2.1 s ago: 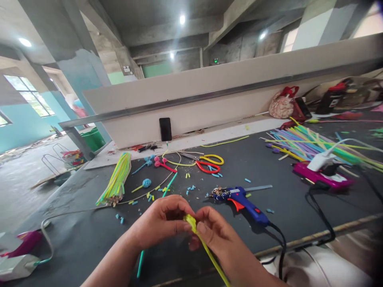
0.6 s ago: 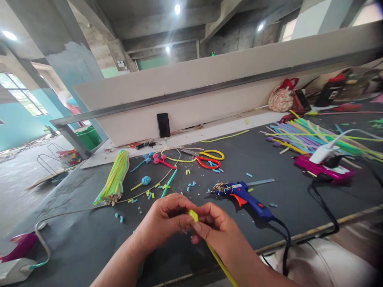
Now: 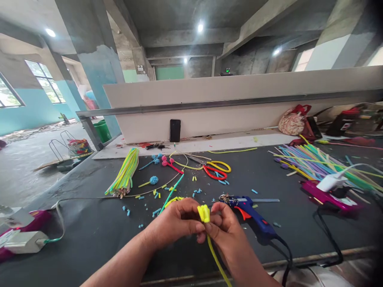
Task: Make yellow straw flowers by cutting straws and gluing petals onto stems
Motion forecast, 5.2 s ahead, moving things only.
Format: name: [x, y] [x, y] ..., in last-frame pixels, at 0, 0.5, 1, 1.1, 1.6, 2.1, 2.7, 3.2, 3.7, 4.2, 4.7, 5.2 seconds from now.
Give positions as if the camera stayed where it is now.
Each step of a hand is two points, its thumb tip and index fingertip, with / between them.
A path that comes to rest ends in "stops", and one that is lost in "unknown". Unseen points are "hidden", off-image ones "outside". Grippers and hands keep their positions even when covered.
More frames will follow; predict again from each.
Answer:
yellow pipe-cleaner flower with long stem: [208, 233] [181, 217] [177, 222] [175, 219] [169, 218] [174, 214] [174, 217] [174, 218] [173, 218] [171, 216] [169, 223] [170, 222]
blue hot glue gun: [247, 209] [247, 209] [247, 209] [247, 209] [244, 208] [239, 201] [235, 206] [237, 203] [230, 208] [237, 197] [246, 206] [245, 203]
short yellow petal piece: hidden [190, 195] [192, 202] [190, 202] [204, 207] [204, 207] [204, 207] [204, 207] [204, 207] [204, 207] [204, 207] hidden
left hand: [206, 230]/[206, 224] [190, 196]/[189, 201] [191, 196]/[188, 204] [189, 194]/[186, 202] [185, 193]/[185, 198] [186, 193]/[186, 200] [189, 196]/[186, 206] [189, 197]/[186, 206] [188, 195]/[185, 206] [184, 192]/[185, 199] [187, 195]/[186, 204] [187, 195]/[184, 205]
right hand: [204, 221]/[212, 215] [202, 215]/[202, 207] [220, 212]/[215, 209] [241, 203]/[241, 202] [246, 210]/[248, 216] [237, 209]/[235, 194] [232, 214]/[233, 193] [232, 215]/[232, 196] [230, 218]/[229, 201] [239, 197]/[235, 208] [253, 194]/[268, 213] [208, 207]/[204, 211]

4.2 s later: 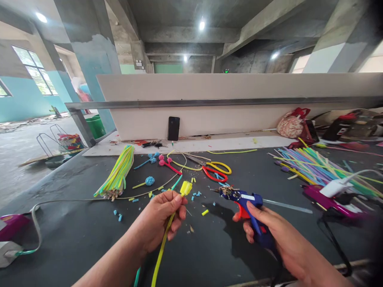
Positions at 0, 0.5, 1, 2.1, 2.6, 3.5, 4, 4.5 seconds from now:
yellow pipe-cleaner flower with long stem: [169, 225] [167, 234] [167, 232] [180, 228] [179, 230] [180, 233] stops
blue hot glue gun: [248, 206] [254, 212] [260, 212] stops
short yellow petal piece: [205, 212] [205, 212] hidden [203, 216] [202, 218] [203, 221] hidden hidden
left hand: [184, 197]/[185, 204] [187, 201]/[186, 211] [188, 201]/[184, 211] [195, 212]/[191, 222] [194, 216]/[192, 225] [197, 221]/[195, 230] [195, 212]/[192, 223] [194, 212]/[194, 225]
right hand: [244, 203]/[240, 216] [258, 199]/[273, 219] [209, 212]/[205, 216] [213, 209]/[211, 218] [213, 213]/[210, 223] [214, 214]/[213, 224] [211, 209]/[205, 201] [214, 204]/[204, 197]

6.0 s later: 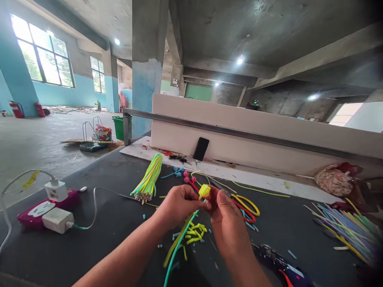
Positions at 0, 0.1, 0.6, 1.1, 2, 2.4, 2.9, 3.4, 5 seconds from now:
yellow pipe-cleaner flower with long stem: [189, 219] [186, 221] [189, 224] [186, 225] [184, 225] [184, 223] [185, 227] [185, 223] [204, 218]
left hand: [204, 204]/[194, 204] [203, 209]/[194, 209] [206, 208]/[200, 208] [205, 203]/[197, 207] [201, 206]/[195, 210] [198, 205]/[198, 211] [199, 207]/[197, 213] [186, 191]/[195, 203] [200, 205]/[200, 211]
right hand: [219, 191]/[209, 188] [218, 192]/[209, 189] [212, 197]/[208, 194] [209, 200]/[206, 196] [205, 200]/[203, 197] [208, 200]/[203, 196] [213, 200]/[207, 195] [205, 202]/[197, 198] [212, 202]/[212, 205]

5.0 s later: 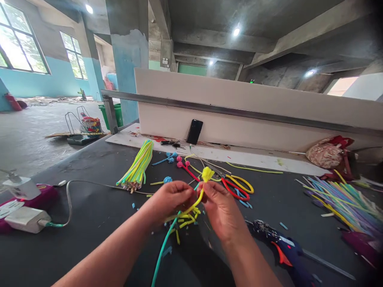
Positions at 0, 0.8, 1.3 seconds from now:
yellow pipe-cleaner flower with long stem: [196, 202] [216, 206] [212, 214]
right hand: [205, 184]/[205, 188] [214, 194]/[213, 201] [210, 198]/[212, 207]

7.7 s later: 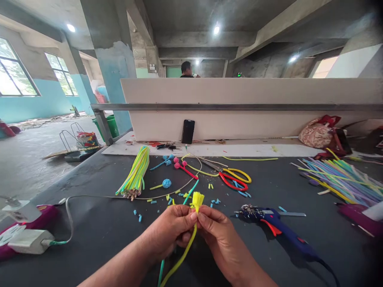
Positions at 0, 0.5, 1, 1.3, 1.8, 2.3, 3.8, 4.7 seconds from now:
yellow pipe-cleaner flower with long stem: [194, 229] [204, 228] [202, 238] [199, 242] [198, 247] [198, 247] [200, 247] [208, 245]
left hand: [200, 213]/[194, 226] [185, 205]/[187, 197] [182, 205]/[179, 202] [187, 208]/[185, 211] [188, 208]/[189, 212] [187, 208]/[188, 212] [181, 214]/[191, 210] [186, 212]/[189, 217]
right hand: [199, 215]/[199, 214] [205, 209]/[207, 216] [196, 216]/[202, 225] [191, 221]/[198, 229] [190, 227]/[195, 233] [191, 226]/[197, 233] [194, 219]/[198, 228] [206, 215]/[209, 225]

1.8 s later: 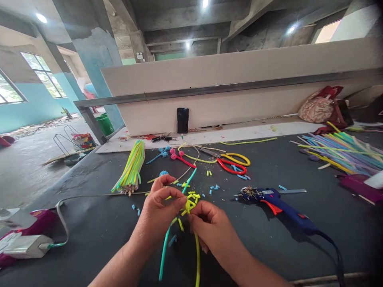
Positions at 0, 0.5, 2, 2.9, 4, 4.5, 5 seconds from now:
yellow pipe-cleaner flower with long stem: [196, 234] [196, 235] [198, 234] [206, 232] [200, 232] [199, 236] [199, 239]
left hand: [184, 198]/[184, 201] [183, 197]/[184, 201] [176, 204]/[187, 199] [183, 202]/[187, 206] [183, 227]/[194, 221] [181, 202]/[178, 201] [179, 200]/[182, 205]
right hand: [187, 216]/[193, 222] [188, 215]/[194, 221] [190, 208]/[196, 216] [203, 202]/[207, 212] [196, 205]/[200, 213] [190, 213]/[195, 219] [191, 215]/[193, 224]

